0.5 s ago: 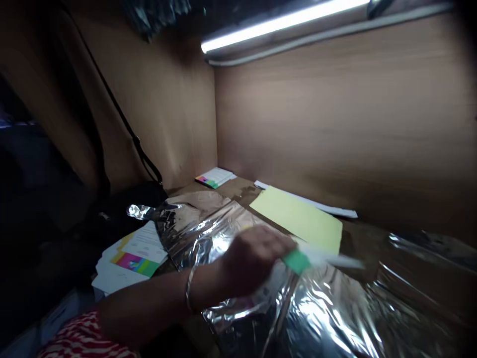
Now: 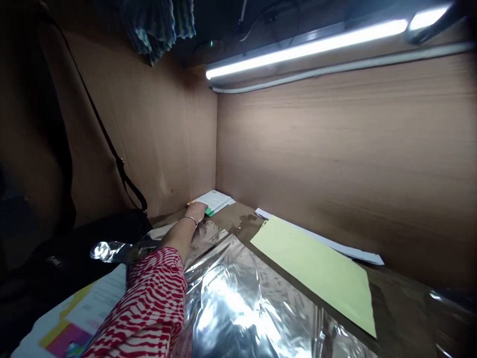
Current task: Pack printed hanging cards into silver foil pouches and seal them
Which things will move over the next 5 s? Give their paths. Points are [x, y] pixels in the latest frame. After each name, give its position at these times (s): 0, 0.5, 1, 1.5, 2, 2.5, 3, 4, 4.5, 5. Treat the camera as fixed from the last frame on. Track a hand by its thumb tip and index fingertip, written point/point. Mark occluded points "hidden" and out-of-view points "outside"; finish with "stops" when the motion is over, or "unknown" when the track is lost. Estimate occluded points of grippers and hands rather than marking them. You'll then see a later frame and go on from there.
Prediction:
large silver foil sheet: [261, 313] [261, 313] outside outside outside outside outside outside hidden outside
left hand: [214, 208]/[211, 203] [295, 235]/[293, 237] outside outside/[469, 288] outside outside outside outside unknown

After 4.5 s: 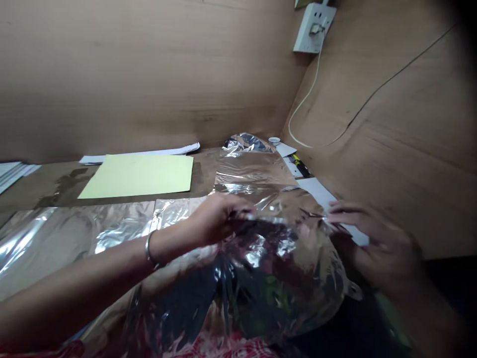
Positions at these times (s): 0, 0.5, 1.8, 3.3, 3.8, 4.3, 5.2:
large silver foil sheet: [238, 268] [228, 265] [218, 259] [156, 242] [151, 247] [136, 283] [259, 264]
left hand: [249, 219]/[255, 218] [239, 287]/[261, 275] [247, 322]/[263, 279] outside outside outside [253, 240]/[259, 210]
right hand: [324, 226]/[319, 221] [335, 301]/[319, 266] [280, 263]/[279, 237] unknown

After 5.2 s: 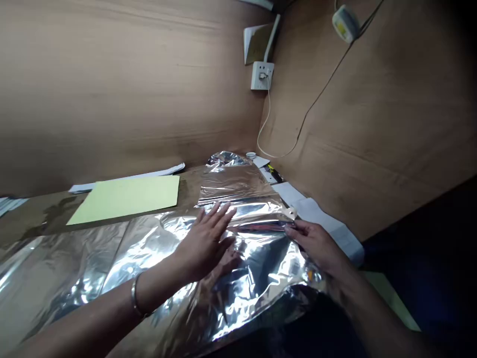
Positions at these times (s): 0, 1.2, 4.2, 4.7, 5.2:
large silver foil sheet: [242, 264] [254, 260] [236, 239] [226, 243] [219, 263]
left hand: [231, 238]/[235, 213] [270, 249]/[270, 229] [182, 240]/[195, 236] [200, 284]/[209, 264] [168, 260]/[175, 248]
right hand: [281, 232]/[282, 235] [288, 203]/[286, 209] unknown

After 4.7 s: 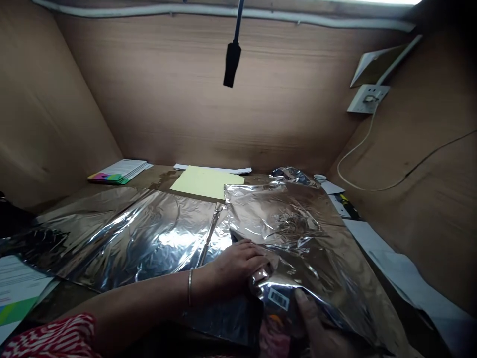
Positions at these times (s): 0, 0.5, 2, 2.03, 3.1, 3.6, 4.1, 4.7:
large silver foil sheet: [291, 254] [280, 268] [267, 222] [267, 222] [268, 230] [269, 228] [270, 225] [268, 254]
left hand: [260, 277]/[270, 264] [238, 243]/[241, 235] [228, 226]/[232, 212] [229, 226]/[233, 215] [276, 252]/[280, 234] [278, 253]/[279, 235] [224, 241]/[237, 224] [269, 271]/[275, 274]
right hand: [290, 296]/[281, 298] [380, 311]/[383, 283] [317, 239]/[318, 249] [317, 240]/[318, 249] [290, 210]/[289, 202] [324, 240]/[327, 226] [300, 271]/[300, 245] [300, 286]/[286, 279]

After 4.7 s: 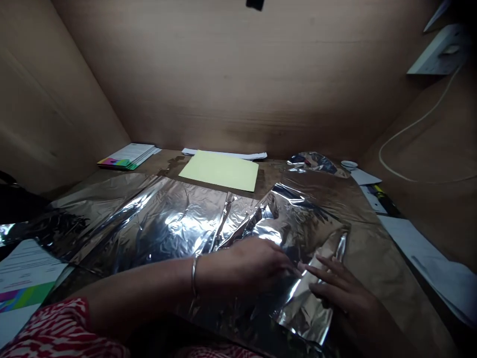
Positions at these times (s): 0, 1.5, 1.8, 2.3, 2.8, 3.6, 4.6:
large silver foil sheet: [287, 254] [295, 236] [296, 232] [294, 232] [295, 230] [294, 221] [293, 210]
left hand: [289, 277]/[296, 279] [252, 237]/[253, 240] [260, 236]/[263, 208] [284, 261]/[295, 240] [253, 243]/[264, 222] [259, 222]/[264, 200] [298, 220]/[299, 203]
right hand: [324, 291]/[306, 282] [346, 272]/[342, 283] [342, 271]/[342, 284] [324, 276]/[322, 244] [334, 285]/[330, 240] [337, 231]/[333, 234] [306, 213]/[306, 197]

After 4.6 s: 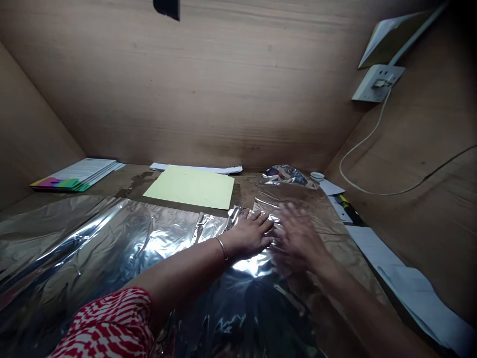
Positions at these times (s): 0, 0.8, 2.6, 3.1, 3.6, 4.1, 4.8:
large silver foil sheet: [270, 229] [257, 230] [251, 293] [257, 273] [256, 267] [255, 265] [266, 324]
left hand: [275, 240]/[275, 220] [233, 223]/[232, 213] unknown
right hand: [282, 231]/[282, 213] [281, 238]/[295, 222] [286, 341]/[261, 311] [280, 313]/[268, 304] [275, 286]/[290, 308] [271, 300]/[264, 265] [292, 285]/[280, 272]

